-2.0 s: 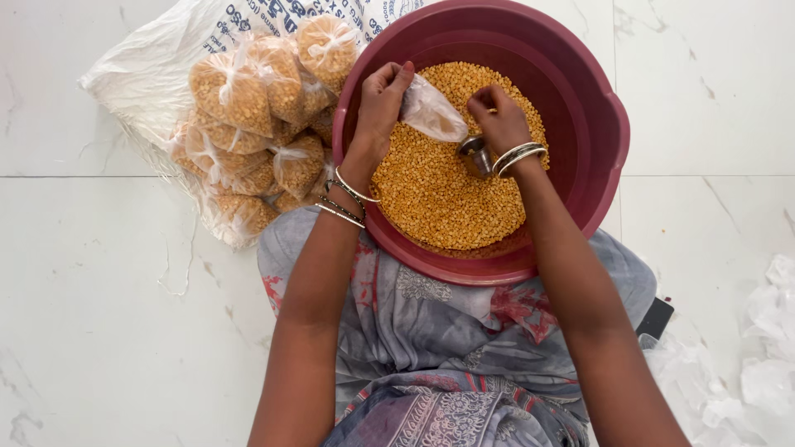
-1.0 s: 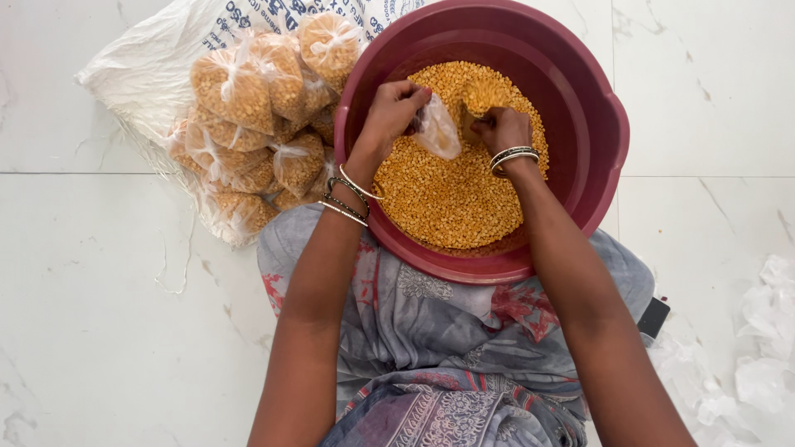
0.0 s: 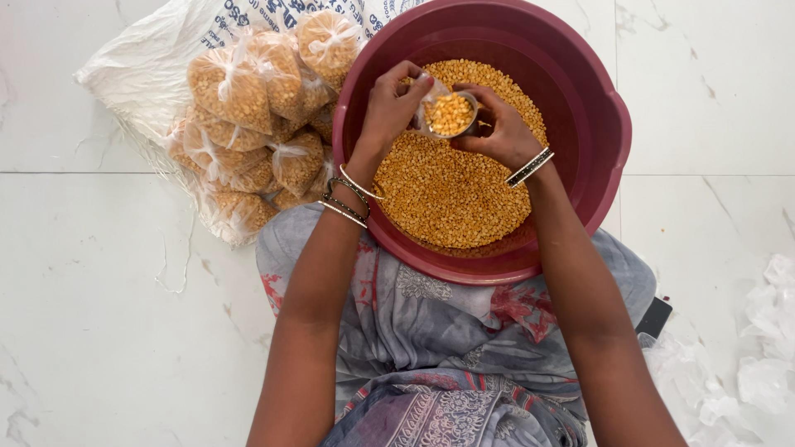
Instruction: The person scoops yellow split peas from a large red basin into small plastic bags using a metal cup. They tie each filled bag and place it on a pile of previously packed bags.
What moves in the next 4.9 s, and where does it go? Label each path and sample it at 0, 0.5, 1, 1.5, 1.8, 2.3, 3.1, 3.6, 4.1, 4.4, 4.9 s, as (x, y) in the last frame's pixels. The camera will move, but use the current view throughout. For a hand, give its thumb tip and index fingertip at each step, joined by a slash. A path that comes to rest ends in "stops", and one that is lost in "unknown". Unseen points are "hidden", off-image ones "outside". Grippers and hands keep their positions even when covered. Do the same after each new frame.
small steel cup: (452, 115) (459, 131) (459, 130) (474, 211) (484, 179) (476, 114) (456, 124) (455, 127) (496, 105) (491, 132) (483, 178)
small clear plastic bag: (430, 109) (432, 139) (429, 146) (434, 140) (433, 141) (432, 141) (427, 147) (427, 149) (430, 141) (431, 143) (436, 133)
left hand: (427, 79)/(428, 86) (436, 107)/(431, 110) (429, 113)/(425, 115) (430, 100)/(424, 105) (430, 99)/(424, 106) (426, 106)/(423, 111) (425, 101)/(420, 103) (426, 102)/(421, 101) (425, 103)/(423, 108) (436, 107)/(433, 107) (416, 87)/(418, 84)
right hand: (452, 148)/(457, 92) (456, 157)/(456, 113) (450, 155)/(449, 109) (452, 203)/(469, 204) (468, 171)/(487, 175) (473, 130)/(483, 122) (457, 149)/(468, 99) (447, 149)/(447, 106) (483, 123)/(495, 84) (448, 143)/(460, 118) (467, 124)/(476, 94)

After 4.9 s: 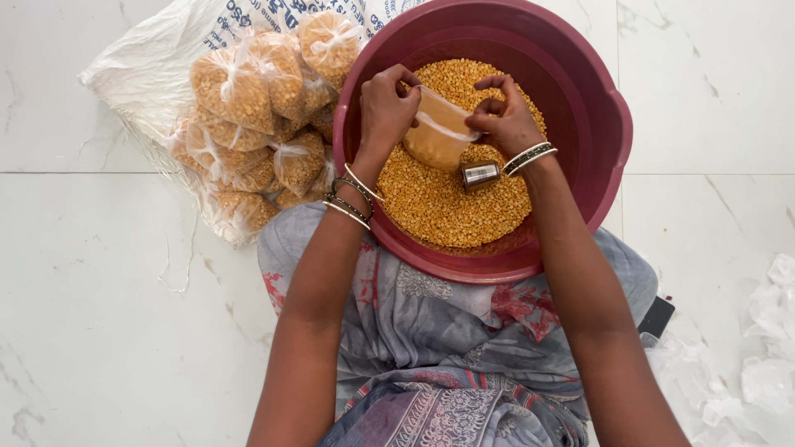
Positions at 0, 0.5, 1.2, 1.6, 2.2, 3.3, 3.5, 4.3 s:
small clear plastic bag: (437, 132) (439, 138) (442, 148) (429, 150) (438, 147) (443, 150) (441, 148) (430, 151)
left hand: (417, 86)/(419, 82) (416, 101)/(424, 98) (432, 122)/(412, 143) (433, 106)/(427, 126) (453, 101)/(451, 119) (446, 134)/(451, 121) (435, 131)/(443, 122) (419, 139)/(420, 147)
right hand: (468, 123)/(477, 93) (459, 145)/(464, 138) (462, 149)/(473, 142) (431, 174)/(437, 167) (452, 117)/(456, 111) (453, 131)/(452, 132) (448, 132)/(447, 117) (441, 134)/(443, 123)

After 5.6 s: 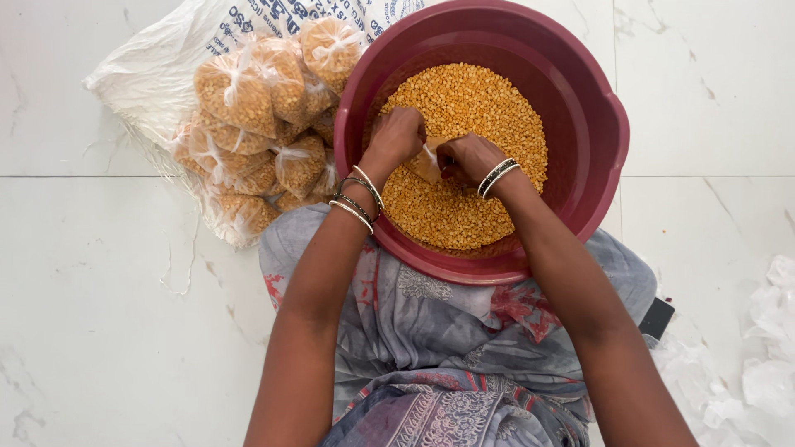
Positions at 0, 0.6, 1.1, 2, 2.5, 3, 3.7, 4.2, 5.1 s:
small clear plastic bag: (426, 161) (433, 156) (332, 43) (305, 55) stops
left hand: (414, 145)/(418, 141) (440, 152)/(432, 142) (329, 21)/(319, 29) (298, 35)/(270, 28) (321, 45)/(272, 22) (393, 92)/(406, 80) (398, 95)/(404, 101) (395, 97)/(401, 102) (449, 101)/(431, 76)
right hand: (448, 165)/(448, 168) (447, 122)/(456, 116) (468, 108)/(476, 97) (459, 124)/(463, 119) (457, 131)/(460, 128) (520, 110)/(521, 106) (730, 365)/(780, 396) (681, 380)/(698, 400) (626, 119)/(644, 103)

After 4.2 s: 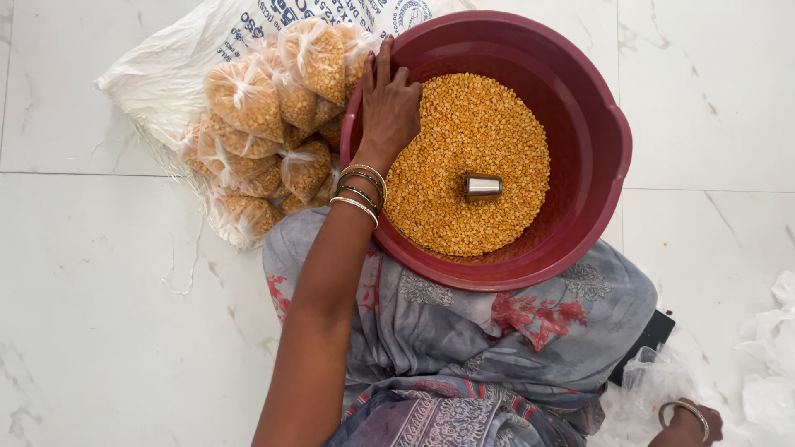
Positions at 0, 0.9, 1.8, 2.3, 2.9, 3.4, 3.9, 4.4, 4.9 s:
small clear plastic bag: hidden (622, 100) (474, 120) (471, 118) (474, 127) (482, 113) (456, 122) (459, 119) (460, 114)
left hand: (405, 101)/(411, 106) (459, 107)/(442, 82) (445, 133)/(434, 122) (436, 125)/(430, 118) (422, 109)/(428, 101) (443, 125)/(434, 113) (432, 81)/(423, 84) (431, 69)/(423, 74) (414, 62)/(407, 77)
right hand: (680, 391)/(696, 411) (633, 129)/(651, 114) (516, 106)/(522, 94) (504, 100)/(505, 106) (504, 107)/(499, 109) (501, 107)/(504, 107) (478, 131)/(478, 127) (495, 109)/(484, 109) (525, 95)/(505, 107)

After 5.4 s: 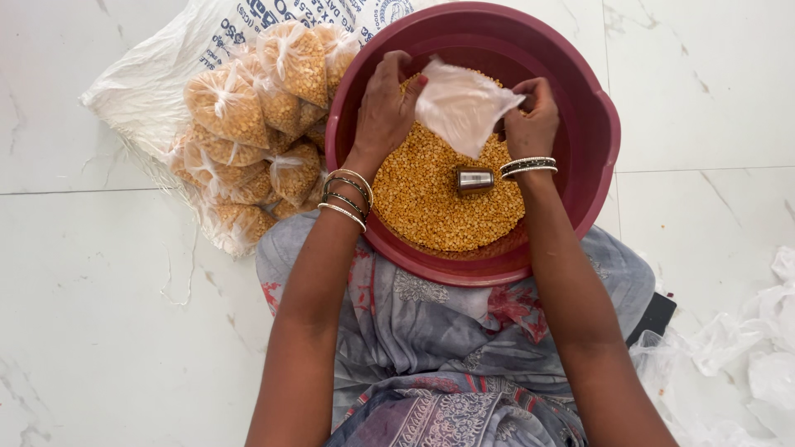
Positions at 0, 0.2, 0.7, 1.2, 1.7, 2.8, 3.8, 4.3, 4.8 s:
small steel cup: (473, 180) (473, 180) (473, 180) (473, 180) (473, 180) (473, 180) (467, 185) (461, 160) (465, 118)
small clear plastic bag: (462, 106) (466, 114) (440, 128) (459, 104) (450, 83) (440, 118) (432, 120) (425, 140) (420, 154)
left hand: (426, 74)/(407, 66) (452, 96)/(431, 89) (439, 111)/(432, 100) (437, 107)/(430, 104) (450, 134)/(437, 121) (426, 85)/(418, 99) (431, 78)/(421, 105) (436, 97)/(423, 118) (437, 120)/(426, 144)
right hand: (503, 100)/(512, 96) (501, 96)/(510, 93) (450, 122)/(467, 103) (452, 122)/(474, 104) (465, 106)/(464, 102) (465, 108)/(459, 106) (466, 205)/(449, 176) (448, 170)/(461, 154) (464, 128)/(474, 119)

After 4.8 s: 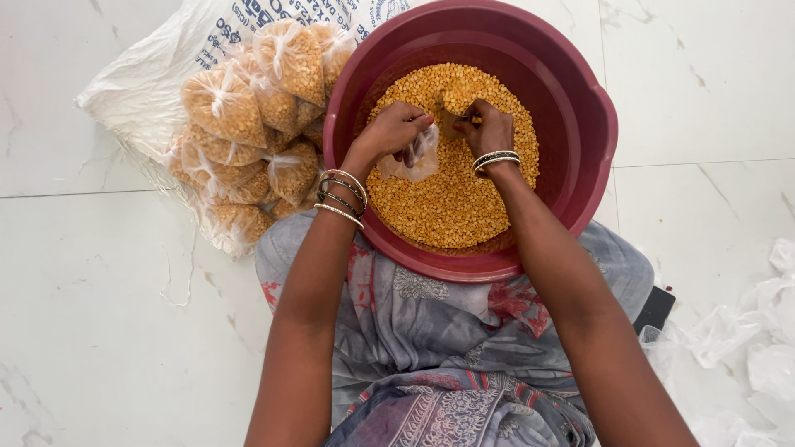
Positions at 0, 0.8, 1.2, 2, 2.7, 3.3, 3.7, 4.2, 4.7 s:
small steel cup: (458, 114) (460, 94) (441, 125) (436, 150) (473, 194) (464, 122) (460, 85) (447, 112) (435, 127)
small clear plastic bag: (414, 151) (417, 110) (411, 125) (418, 160) (421, 144) (421, 145) (420, 144) (415, 145) (409, 152)
left hand: (430, 117)/(420, 141) (401, 66)/(400, 81) (415, 79)/(415, 99) (416, 119)/(414, 129) (423, 100)/(419, 109) (426, 103)/(422, 116) (422, 101)/(418, 113) (414, 95)/(413, 98) (415, 95)/(410, 95)
right hand: (458, 124)/(467, 115) (445, 121)/(474, 78) (437, 154)/(439, 106) (439, 173)/(430, 129) (449, 194)/(464, 178) (457, 132)/(476, 127) (451, 105)/(473, 102) (443, 136)/(467, 88) (427, 149)/(428, 106)

